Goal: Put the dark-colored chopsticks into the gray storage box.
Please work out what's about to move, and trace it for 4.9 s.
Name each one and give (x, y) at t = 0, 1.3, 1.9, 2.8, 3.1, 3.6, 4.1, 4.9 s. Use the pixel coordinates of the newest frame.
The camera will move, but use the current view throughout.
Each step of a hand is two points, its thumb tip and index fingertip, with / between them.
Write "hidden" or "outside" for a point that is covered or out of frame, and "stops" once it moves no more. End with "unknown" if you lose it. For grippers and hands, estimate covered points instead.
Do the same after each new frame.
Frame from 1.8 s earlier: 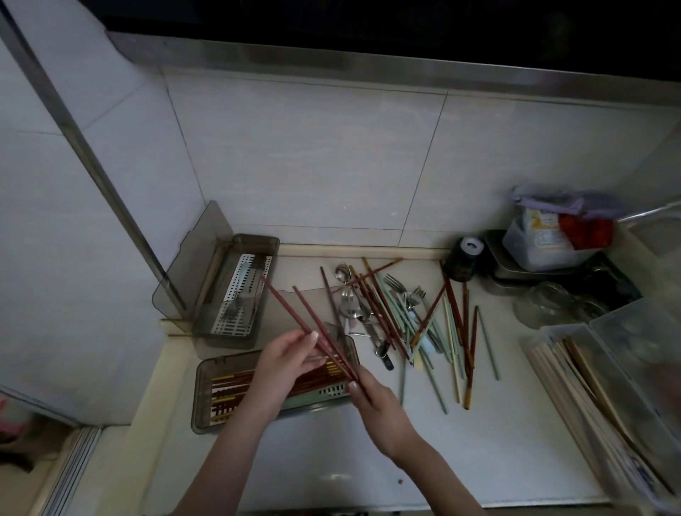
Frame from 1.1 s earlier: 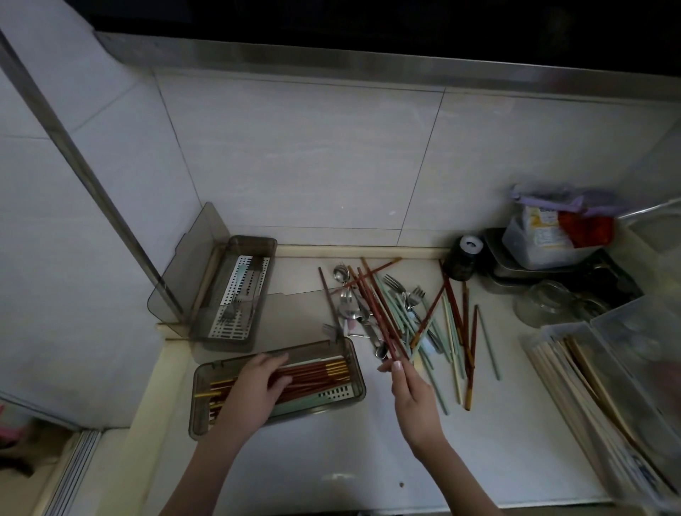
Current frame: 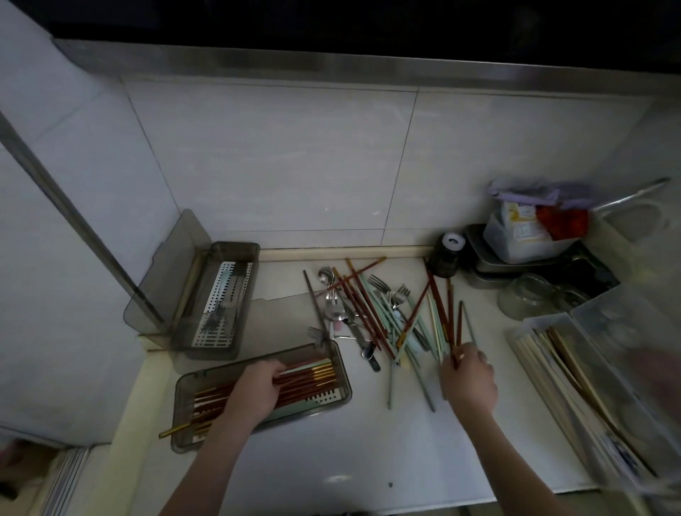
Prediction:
red chopstick with gold end: (229, 411) (231, 392) (231, 392) (231, 392) (231, 392) (231, 392) hidden hidden
red chopstick with gold end: (459, 346) (445, 323) (363, 336) (365, 333) (395, 329) (349, 328) (389, 330) (382, 333)
mint green chopstick: hidden hidden hidden (363, 332) (294, 382) hidden hidden hidden
red chopstick with gold end: hidden hidden hidden (362, 344) (391, 341) (349, 339) (293, 373) hidden
mint green chopstick: hidden hidden hidden (351, 318) (385, 320) (338, 320) (382, 318) (376, 320)
left hand: (274, 382)/(286, 367) (281, 364)/(292, 362) (357, 326)/(365, 323) (337, 352)/(345, 344) (282, 382)/(287, 381) (335, 365)/(342, 362) (251, 381)/(263, 373) (223, 398)/(228, 364)
right hand: (451, 357)/(455, 353) (441, 331)/(439, 343) (359, 355)/(355, 373) (356, 356)/(348, 353) (379, 346)/(372, 341) (340, 351)/(333, 347) (376, 340)/(364, 345) (371, 342)/(358, 352)

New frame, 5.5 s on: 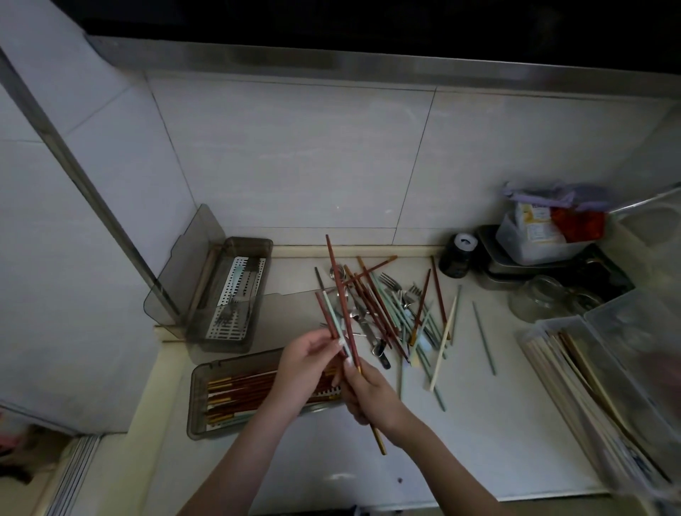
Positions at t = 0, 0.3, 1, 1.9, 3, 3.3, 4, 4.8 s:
red chopstick with gold end: (352, 340) (381, 320) (376, 312) (392, 306) (296, 370) (290, 375) hidden hidden
red chopstick with gold end: (336, 338) (315, 336) (289, 385) hidden hidden hidden hidden hidden
mint green chopstick: (340, 332) (374, 326) (371, 323) (288, 357) hidden hidden hidden hidden
pale wooden chopstick: (444, 343) (444, 343) (444, 343) (444, 343) (444, 343) (445, 339) (443, 328) (443, 334)
left hand: (339, 342)/(350, 339) (304, 318)/(309, 307) (309, 345)/(312, 331) (294, 354)/(302, 342) (288, 376)/(298, 367) (272, 382)/(282, 371) (279, 373)/(285, 363) (277, 370)/(285, 364)
right hand: (347, 355)/(340, 381) (372, 351)/(364, 374) (368, 348)/(367, 371) (379, 348)/(364, 359) (410, 357)/(408, 362) (425, 346)/(439, 347) (417, 346)/(445, 344) (442, 344)/(451, 342)

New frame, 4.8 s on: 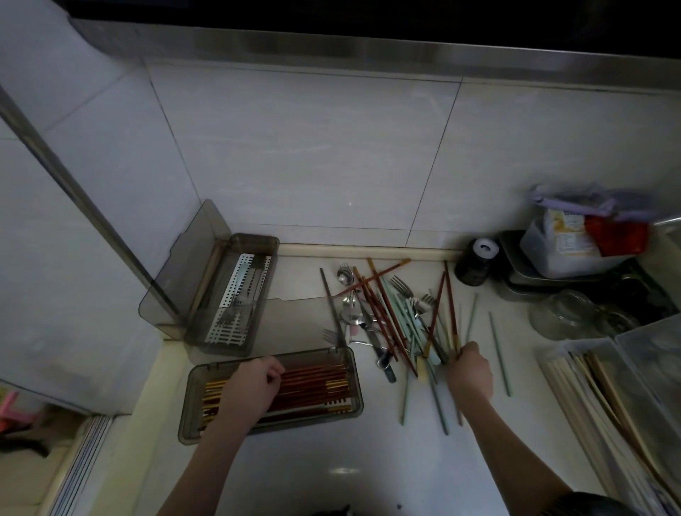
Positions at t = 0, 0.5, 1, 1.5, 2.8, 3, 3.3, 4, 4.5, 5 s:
pale wooden chopstick: (455, 351) (446, 349) (450, 352) (462, 354) (637, 421) (640, 431) hidden hidden hidden hidden
left hand: (277, 379)/(286, 373) (278, 377)/(287, 373) (283, 373)/(290, 368) (379, 356)/(386, 353) (476, 357)/(478, 354) (433, 378)/(441, 361) (421, 344)/(426, 333) (412, 335)/(406, 323) (396, 297)/(389, 290) (408, 308)/(389, 299)
right hand: (454, 361)/(463, 358) (439, 362)/(456, 355) (444, 366)/(460, 372) (474, 368)/(460, 364) (613, 408)/(598, 389) (518, 376)/(507, 358) (472, 368)/(474, 350) (479, 383)/(482, 365) (469, 379)/(470, 361) (426, 320)/(418, 328)

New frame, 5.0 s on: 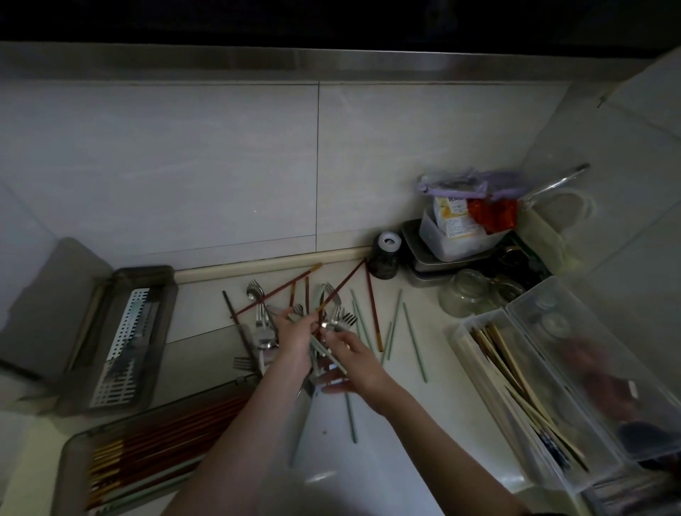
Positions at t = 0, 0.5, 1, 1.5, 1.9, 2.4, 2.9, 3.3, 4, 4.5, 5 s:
bunch of green and red chopsticks: (309, 338) (319, 329) (308, 334) (294, 335) (287, 335) (198, 349) (163, 379) (162, 399) (131, 419) (103, 424) (100, 439)
left hand: (317, 318)/(300, 311) (324, 323)/(303, 302) (314, 336)/(295, 309) (286, 342)/(296, 333) (290, 325)/(298, 319) (199, 342)/(211, 345) (157, 373)/(173, 369) (151, 395)/(172, 387) (144, 402)/(149, 409) (124, 401)/(135, 415) (117, 394)/(147, 383)
right hand: (326, 331)/(323, 339) (343, 347)/(341, 355) (333, 349)/(332, 357) (339, 349)/(334, 357) (336, 370)/(330, 379) (246, 427)/(205, 420) (226, 370)/(234, 353) (244, 342)/(234, 350) (240, 398)/(241, 400) (246, 413)/(234, 408) (209, 442)/(181, 423)

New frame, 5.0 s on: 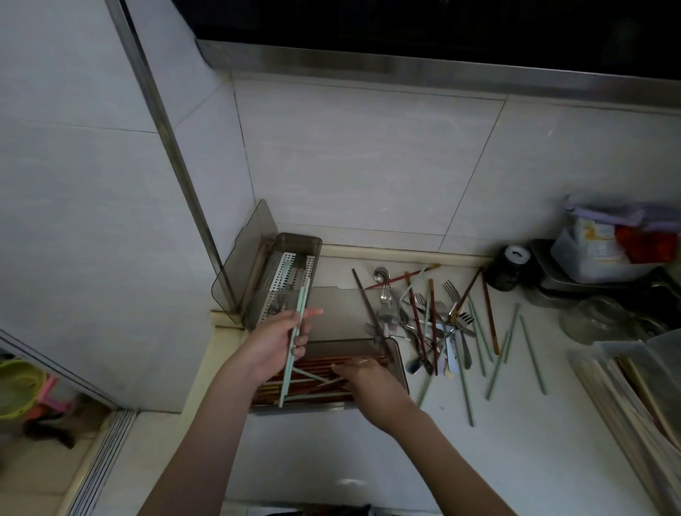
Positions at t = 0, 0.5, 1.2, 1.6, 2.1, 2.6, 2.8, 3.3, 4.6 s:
bunch of green and red chopsticks: (293, 345) (317, 350) (286, 324) (321, 355) (322, 381) stops
pair of red gold-tipped chopsticks: (425, 323) (425, 323) (425, 323) (425, 323) (425, 323) (425, 323) (423, 319) (426, 320) (369, 290)
left hand: (303, 316)/(323, 315) (329, 348)/(338, 345) (298, 316)/(311, 313) (332, 354)/(341, 352) (327, 356)/(334, 351) (442, 342)/(451, 328) (442, 349)/(431, 334) (417, 329)/(416, 311) (360, 305)/(368, 315)
right hand: (355, 379)/(331, 358) (357, 331)/(357, 329) (374, 346)/(364, 346) (349, 349)/(339, 332) (415, 340)/(400, 332) (470, 364)/(486, 354) (475, 373)/(495, 366) (452, 363)/(464, 364) (407, 325)/(394, 323)

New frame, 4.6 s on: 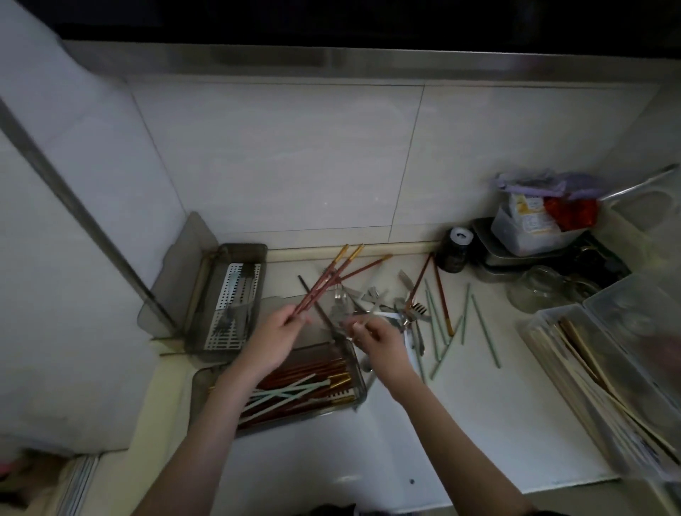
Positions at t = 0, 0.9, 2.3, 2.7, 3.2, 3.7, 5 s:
pair of red gold-tipped chopsticks: (314, 294) (291, 324) (299, 377) (303, 373) stops
left hand: (306, 311)/(316, 320) (262, 332)/(274, 334) (250, 387)/(277, 378) (330, 341)/(344, 338) (424, 360)/(428, 344) (404, 356)/(416, 326) (405, 343)/(398, 326)
right hand: (358, 324)/(346, 324) (318, 327)/(317, 326) (360, 354)/(337, 355) (469, 351)/(475, 343) (462, 329)/(492, 325) (442, 328)/(466, 322) (456, 326)/(450, 338)

